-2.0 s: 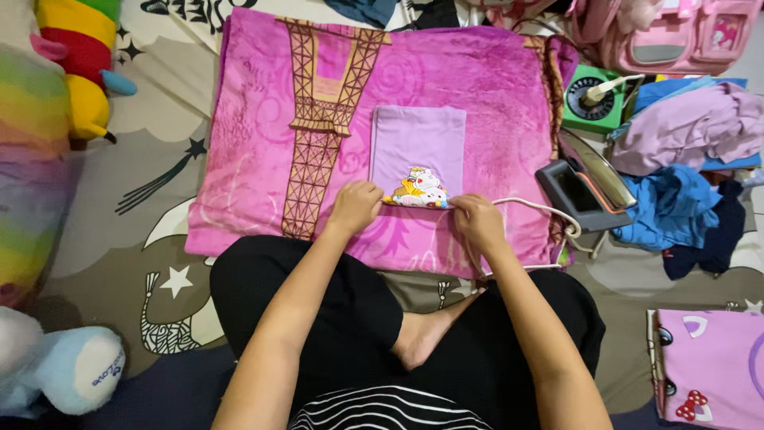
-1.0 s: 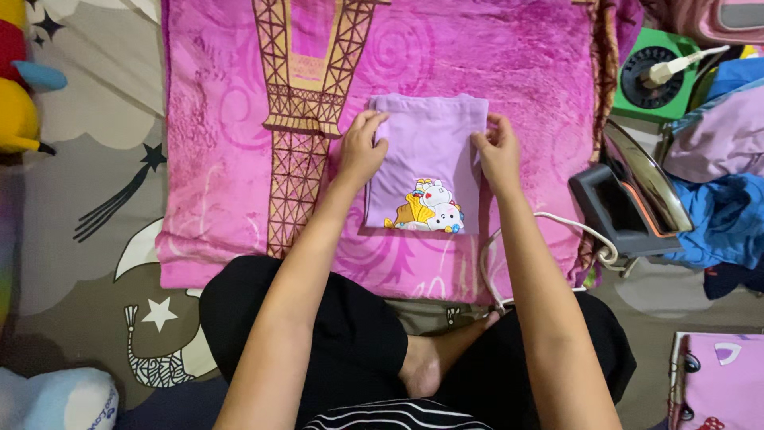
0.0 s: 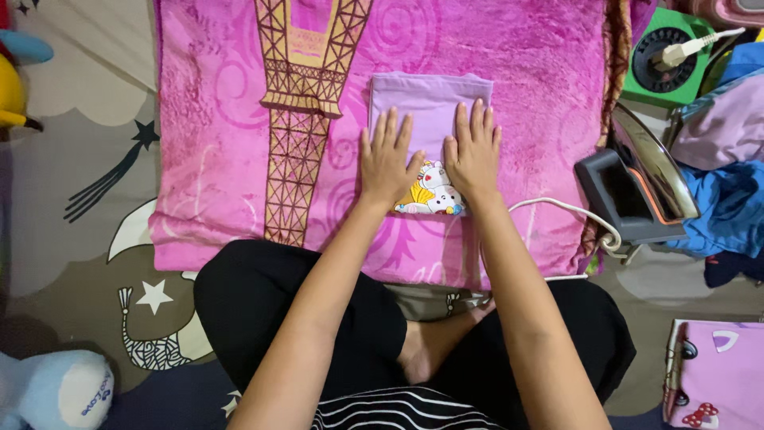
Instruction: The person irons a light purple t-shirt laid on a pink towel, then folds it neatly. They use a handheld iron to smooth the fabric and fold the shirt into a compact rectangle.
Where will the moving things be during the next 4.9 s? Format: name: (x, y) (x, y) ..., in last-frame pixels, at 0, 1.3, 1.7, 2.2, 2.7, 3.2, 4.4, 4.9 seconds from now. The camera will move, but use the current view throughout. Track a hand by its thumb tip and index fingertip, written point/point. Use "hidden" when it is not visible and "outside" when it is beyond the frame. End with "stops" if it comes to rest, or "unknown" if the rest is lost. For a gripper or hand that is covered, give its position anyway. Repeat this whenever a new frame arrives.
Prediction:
gray corded clothes iron: (635, 185) (635, 185) (638, 179) (644, 190) (667, 203) (525, 232) (423, 152) (420, 183)
left hand: (422, 151)/(406, 111) (451, 187)/(438, 145) (471, 202)/(470, 159) (463, 214)/(458, 170) (447, 213)/(438, 171) (431, 213)/(422, 171) (392, 179)/(383, 150) (381, 182)/(369, 143)
right hand: (450, 137)/(465, 103) (514, 180)/(540, 151) (578, 187)/(598, 163) (589, 196)/(601, 176) (600, 212)/(626, 189) (509, 246)/(527, 212) (421, 132)/(442, 124) (422, 173)/(442, 160)

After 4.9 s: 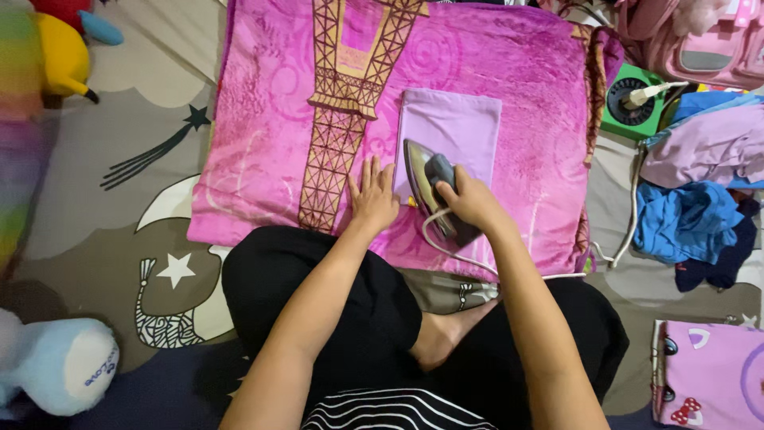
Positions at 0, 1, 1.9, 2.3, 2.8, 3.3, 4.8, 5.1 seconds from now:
gray corded clothes iron: (438, 191) (443, 198) (465, 202) (443, 155) (440, 150) (441, 153) (466, 161) (472, 186)
left hand: (396, 197)/(388, 163) (400, 196)/(397, 158) (413, 191)/(405, 154) (410, 194)/(404, 159) (412, 193)/(406, 160) (412, 195)/(406, 162) (420, 176)/(416, 147) (425, 179)/(419, 149)
right hand: (439, 184)/(453, 176) (437, 193)/(450, 182) (468, 203)/(476, 191) (442, 148)/(456, 146) (437, 140)/(451, 138) (440, 145)/(455, 140) (462, 149)/(476, 150) (469, 183)/(483, 182)

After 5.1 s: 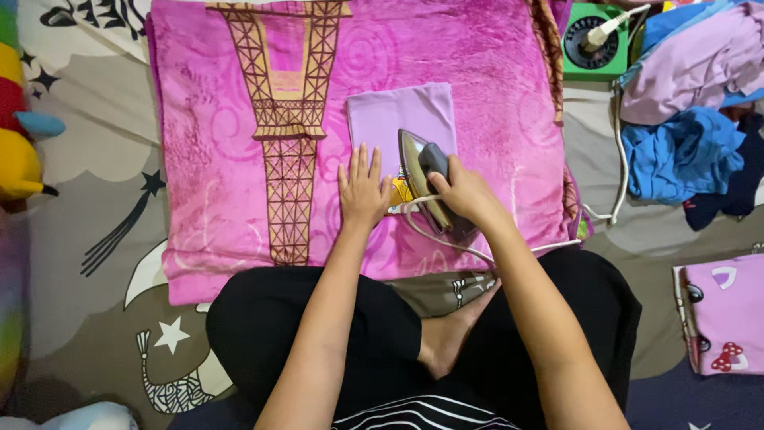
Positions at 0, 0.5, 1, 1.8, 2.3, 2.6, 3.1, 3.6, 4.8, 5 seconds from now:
gray corded clothes iron: (433, 182) (441, 131) (454, 187) (449, 142) (446, 162) (442, 123) (489, 166) (429, 161) (401, 114) (399, 121)
left hand: (388, 178)/(375, 148) (387, 180)/(372, 149) (387, 178)/(375, 147) (404, 180)/(389, 146) (402, 181)/(387, 147) (400, 181)/(385, 148) (384, 180)/(366, 148) (377, 182)/(347, 149) stops
right hand: (432, 176)/(450, 169) (438, 110)/(456, 109) (453, 180)/(469, 180) (448, 126)/(460, 130) (447, 152)/(464, 153) (440, 102)/(459, 100) (485, 167)/(508, 148) (419, 157)/(448, 141) (374, 106)/(402, 94) (378, 122)/(404, 105)

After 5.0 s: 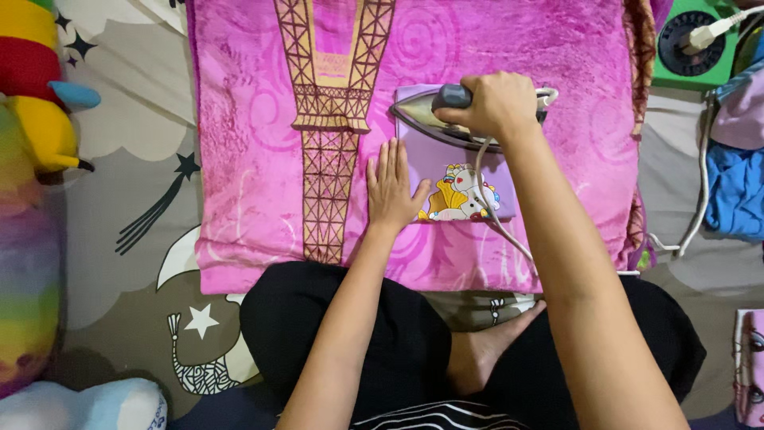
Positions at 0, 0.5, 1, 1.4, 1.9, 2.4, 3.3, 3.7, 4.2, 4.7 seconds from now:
light purple t-shirt: (452, 153) (452, 153) (452, 153) (452, 153) (452, 153) (452, 153) (452, 153) (452, 153) (452, 153) (480, 154)
gray corded clothes iron: (463, 116) (463, 128) (487, 158) (476, 167) (487, 186) (468, 209) (572, 180) (686, 146) (639, 159) (664, 149)
left hand: (427, 181)/(398, 140) (418, 172)/(393, 141) (414, 179)/(395, 142) (399, 170)/(386, 139) (401, 171)/(385, 137) (410, 181)/(397, 145) (466, 213)/(483, 190) (486, 209)/(509, 195) (487, 202)/(499, 194) (509, 204)/(514, 198)
right hand: (439, 115)/(471, 97) (429, 127)/(464, 114) (465, 155)/(497, 143) (447, 162)/(482, 153) (463, 194)/(497, 178) (443, 227)/(469, 200) (594, 161)/(603, 168) (649, 169)/(683, 143) (586, 190)/(606, 169) (533, 207)/(544, 180)

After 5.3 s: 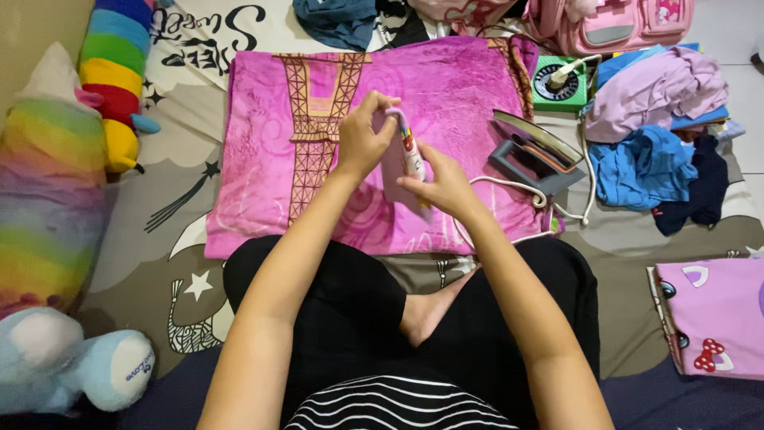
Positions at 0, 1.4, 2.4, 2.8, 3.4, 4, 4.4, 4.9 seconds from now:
light purple t-shirt: (406, 165) (390, 148) stops
gray corded clothes iron: (537, 155) (537, 155) (510, 144) (514, 145) (484, 143) (411, 188) (397, 179) (375, 153)
left hand: (393, 113)/(389, 106) (355, 190)/(357, 187) (390, 190)/(377, 164) (391, 192)/(376, 165) (387, 209)/(373, 180) (371, 204)/(362, 178) (368, 194)/(355, 166) (363, 201)/(342, 162)
right hand: (403, 182)/(410, 143) (433, 184)/(427, 177) (486, 159)/(487, 151) (484, 168)/(491, 155) (467, 164)/(480, 149) (402, 180)/(415, 172) (386, 166)/(402, 163) (362, 134)/(379, 134)

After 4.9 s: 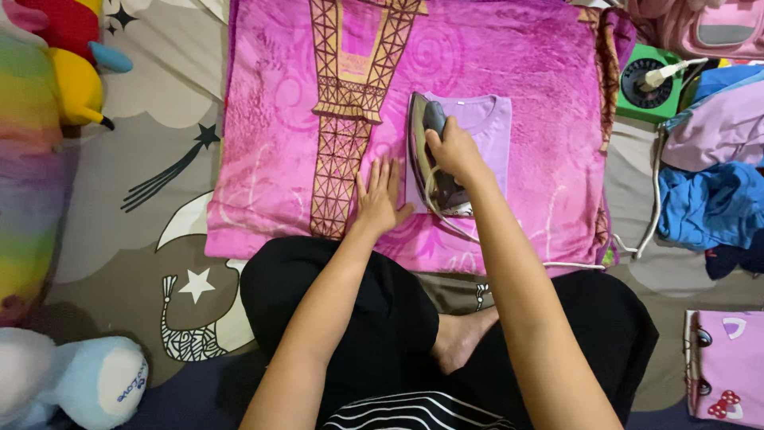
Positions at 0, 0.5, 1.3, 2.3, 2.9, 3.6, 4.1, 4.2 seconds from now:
gray corded clothes iron: (437, 152) (442, 178) (444, 189) (420, 190) (425, 215) (424, 158) (463, 200) (465, 203)
left hand: (413, 208)/(394, 158) (412, 215)/(394, 164) (395, 164)/(377, 126) (390, 167)/(375, 133) (389, 168)/(375, 134) (401, 203)/(384, 158) (402, 205)/(398, 160) (404, 204)/(400, 163)
right hand: (429, 131)/(448, 129) (438, 165)/(458, 161) (437, 184)/(455, 177) (417, 188)/(436, 179) (419, 216)/(431, 195) (422, 147)/(441, 140) (462, 197)/(477, 190) (464, 201)/(478, 192)

